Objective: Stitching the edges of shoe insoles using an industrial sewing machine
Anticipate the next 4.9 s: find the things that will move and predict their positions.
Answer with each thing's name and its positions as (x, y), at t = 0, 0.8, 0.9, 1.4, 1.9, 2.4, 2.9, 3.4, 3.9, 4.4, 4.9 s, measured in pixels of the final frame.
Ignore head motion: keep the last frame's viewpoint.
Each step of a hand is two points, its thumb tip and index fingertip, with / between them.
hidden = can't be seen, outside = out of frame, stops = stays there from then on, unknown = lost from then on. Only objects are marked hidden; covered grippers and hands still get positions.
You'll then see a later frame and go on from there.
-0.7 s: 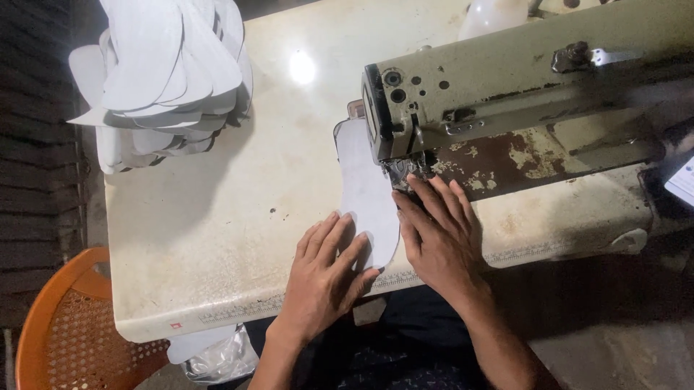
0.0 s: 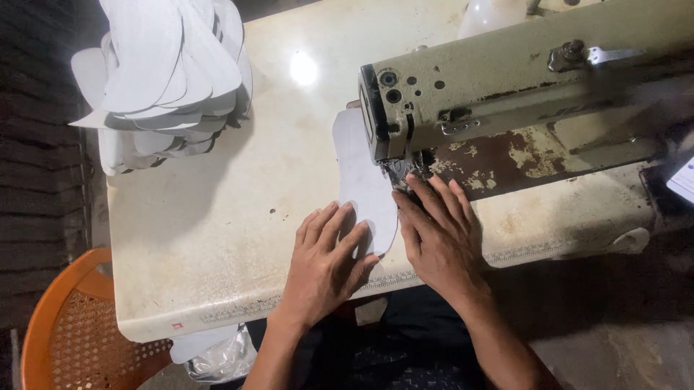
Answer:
white shoe insole: (363, 182) (360, 167) (360, 165) (357, 156) (353, 151) (355, 144) (348, 141) (344, 140) (338, 142) (336, 143) (326, 157)
left hand: (377, 258)/(367, 225) (377, 240)/(365, 207) (377, 239)/(365, 206) (376, 232)/(363, 197) (377, 223)/(361, 192) (356, 198)/(366, 158) (357, 190)/(367, 152) (362, 185)/(362, 148) (362, 180)/(347, 145) (363, 182)/(342, 143) (356, 187)/(336, 151)
right hand: (403, 215)/(397, 193) (400, 211)/(395, 194) (400, 211)/(394, 194) (399, 210)/(393, 194) (397, 211)/(393, 194) (395, 212)/(394, 194) (388, 216)/(388, 195) stops

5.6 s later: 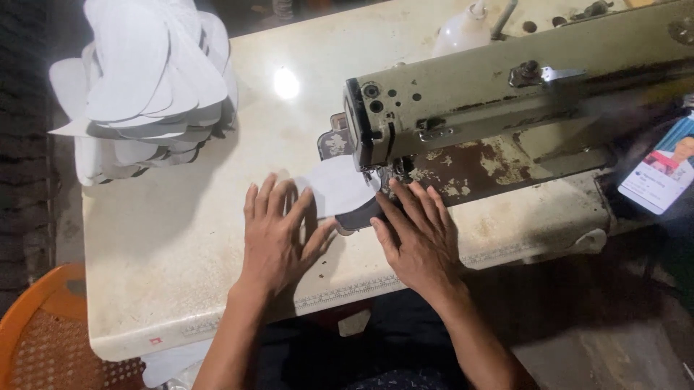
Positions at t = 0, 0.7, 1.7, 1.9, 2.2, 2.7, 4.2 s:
white shoe insole: (320, 192) (378, 226) (377, 213) (375, 208) (372, 205) (354, 189) (350, 154)
left hand: (334, 226)/(311, 191) (409, 302)/(398, 265) (393, 286)/(377, 251) (345, 307)/(330, 279) (207, 362)/(174, 355) (216, 353)/(188, 355) outside
right hand: (371, 221)/(376, 197) (393, 212)/(393, 185) (397, 224)/(393, 198) (394, 233)/(389, 202) (389, 242)/(386, 211) (370, 245)/(375, 214) (378, 236)/(379, 207)

